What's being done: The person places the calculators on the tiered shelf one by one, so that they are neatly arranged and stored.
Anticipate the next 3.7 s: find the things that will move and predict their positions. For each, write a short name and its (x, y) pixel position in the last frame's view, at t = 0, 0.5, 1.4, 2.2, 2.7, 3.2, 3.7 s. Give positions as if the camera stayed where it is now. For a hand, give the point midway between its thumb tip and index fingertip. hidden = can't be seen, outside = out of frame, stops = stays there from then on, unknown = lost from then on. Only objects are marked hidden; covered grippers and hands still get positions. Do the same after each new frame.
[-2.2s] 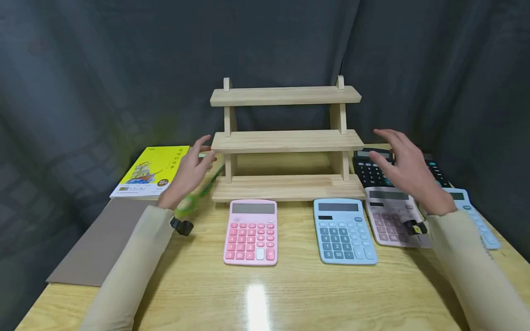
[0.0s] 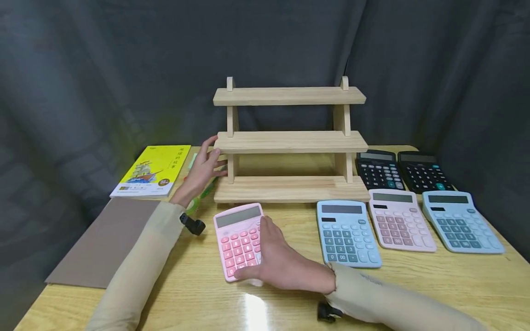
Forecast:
bright pink calculator: (242, 241) (237, 242) (237, 242) (242, 238) (248, 238) (274, 181) (276, 105)
right hand: (248, 245) (241, 253) (238, 254) (246, 252) (255, 251) (280, 194) (277, 112)

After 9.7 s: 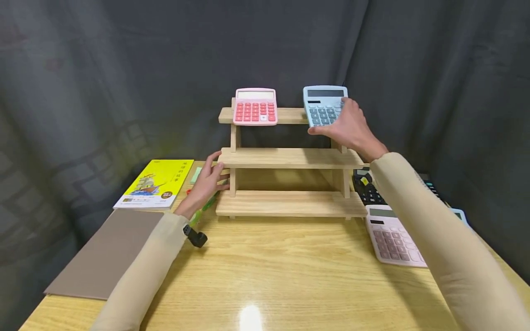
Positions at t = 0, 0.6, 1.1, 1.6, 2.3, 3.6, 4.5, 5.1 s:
pale pink calculator: (394, 235) (394, 235) (394, 235) (394, 235) (394, 235) (395, 234) (397, 232) (406, 212)
right hand: (330, 111) (325, 111) (325, 106) (327, 105) (363, 139) (398, 236) (400, 234) (410, 226)

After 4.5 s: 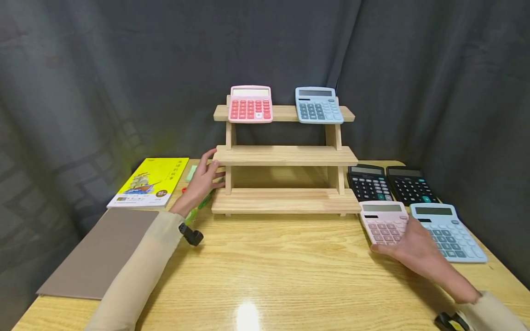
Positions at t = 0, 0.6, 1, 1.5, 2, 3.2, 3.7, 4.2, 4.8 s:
pale pink calculator: (390, 227) (400, 208) (369, 190) (312, 165) (273, 150) (251, 147) stops
right hand: (393, 229) (403, 221) (374, 198) (316, 173) (277, 156) (251, 150) (280, 150) (361, 171) (444, 206)

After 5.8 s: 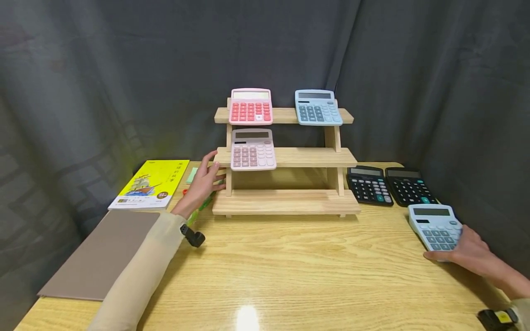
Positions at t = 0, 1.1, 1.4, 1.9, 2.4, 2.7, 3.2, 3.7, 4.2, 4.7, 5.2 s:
light blue calculator: hidden (393, 194) (360, 175) (323, 153) (319, 149) stops

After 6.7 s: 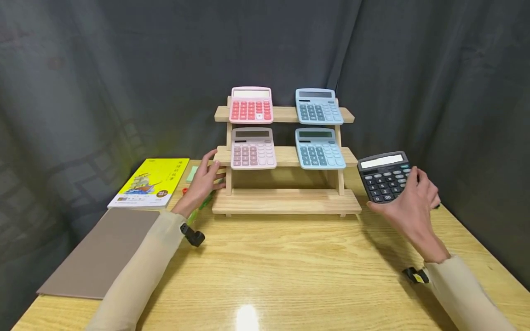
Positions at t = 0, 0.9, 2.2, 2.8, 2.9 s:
black calculator with grey keys: (388, 177) (315, 209) (259, 194) (251, 194) (251, 194)
right hand: (399, 187) (325, 215) (262, 206) (259, 205) (264, 205)

